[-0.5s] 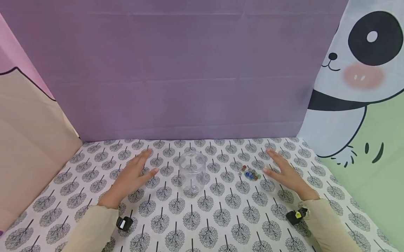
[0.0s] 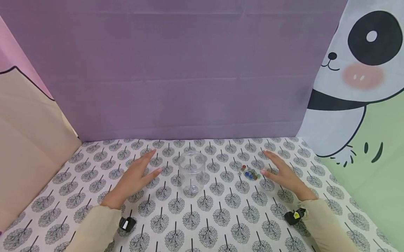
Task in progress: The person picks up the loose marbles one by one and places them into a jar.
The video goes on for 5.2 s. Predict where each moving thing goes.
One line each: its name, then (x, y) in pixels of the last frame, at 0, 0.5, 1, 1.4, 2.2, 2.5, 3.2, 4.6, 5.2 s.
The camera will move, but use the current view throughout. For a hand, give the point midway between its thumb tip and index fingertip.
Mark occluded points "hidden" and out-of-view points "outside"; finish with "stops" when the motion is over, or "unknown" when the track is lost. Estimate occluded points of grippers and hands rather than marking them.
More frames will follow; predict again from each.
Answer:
left hand: (154, 158) (159, 159) (166, 161) (170, 161) (175, 161) (176, 161) (178, 162) (186, 165) (188, 166)
right hand: (255, 160) (254, 161) (253, 164) (250, 164) (251, 170) (252, 171) (250, 174) stops

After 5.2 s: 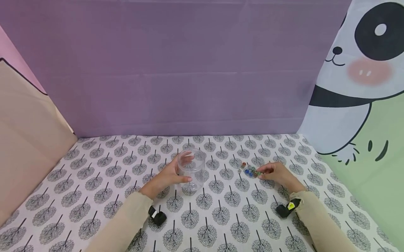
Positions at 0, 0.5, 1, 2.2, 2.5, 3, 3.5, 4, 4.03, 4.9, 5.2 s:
green glass marble: (259, 174) (259, 173) (259, 172) (258, 169) (258, 168) (254, 166) (249, 164) (243, 164) (243, 164) (232, 161) (228, 160)
right hand: (250, 173) (251, 172) (251, 171) (250, 168) (249, 166) (246, 165) (242, 165) (236, 164) (236, 164) (226, 160) (222, 160)

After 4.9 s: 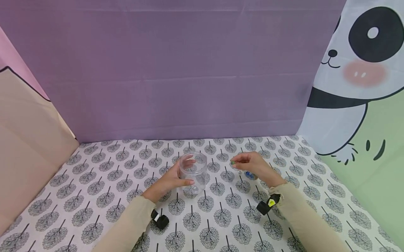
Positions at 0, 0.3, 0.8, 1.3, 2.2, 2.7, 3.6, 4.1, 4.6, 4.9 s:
green glass marble: (232, 162) (229, 162) (224, 160) (219, 159) (213, 157) (209, 155) (204, 156) (203, 156) hidden hidden
right hand: (226, 162) (223, 162) (218, 160) (213, 159) (207, 157) (203, 156) (198, 156) stops

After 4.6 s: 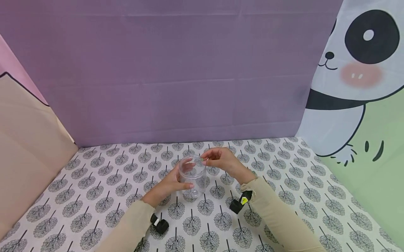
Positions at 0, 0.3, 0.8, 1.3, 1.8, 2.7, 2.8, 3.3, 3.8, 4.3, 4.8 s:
right hand: (197, 160) (197, 160) (199, 161) (206, 163) (210, 164) (227, 164) (229, 163) (239, 164) (246, 167) (248, 170) (250, 174)

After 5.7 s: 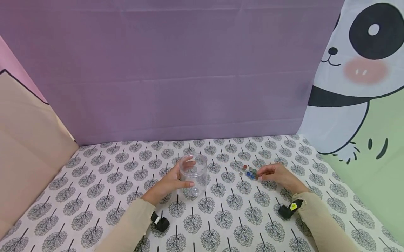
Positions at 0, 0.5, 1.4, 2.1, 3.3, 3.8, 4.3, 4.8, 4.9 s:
reddish-brown glass marble: (257, 177) (256, 177) (256, 177) (256, 176) (255, 171) (251, 169) (245, 169) (242, 168) (241, 168)
right hand: (251, 175) (250, 177) (249, 177) (249, 175) (248, 171) (244, 169) (239, 169) (235, 167) (234, 167)

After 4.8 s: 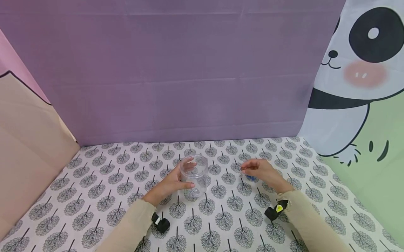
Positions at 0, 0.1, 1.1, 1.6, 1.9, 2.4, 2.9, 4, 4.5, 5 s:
reddish-brown glass marble: (242, 169) (241, 169) (233, 168) (226, 167) (223, 168) (218, 168) (214, 162) (206, 159) stops
right hand: (235, 169) (235, 168) (225, 167) (219, 166) (216, 168) (211, 167) (208, 162) (201, 160) stops

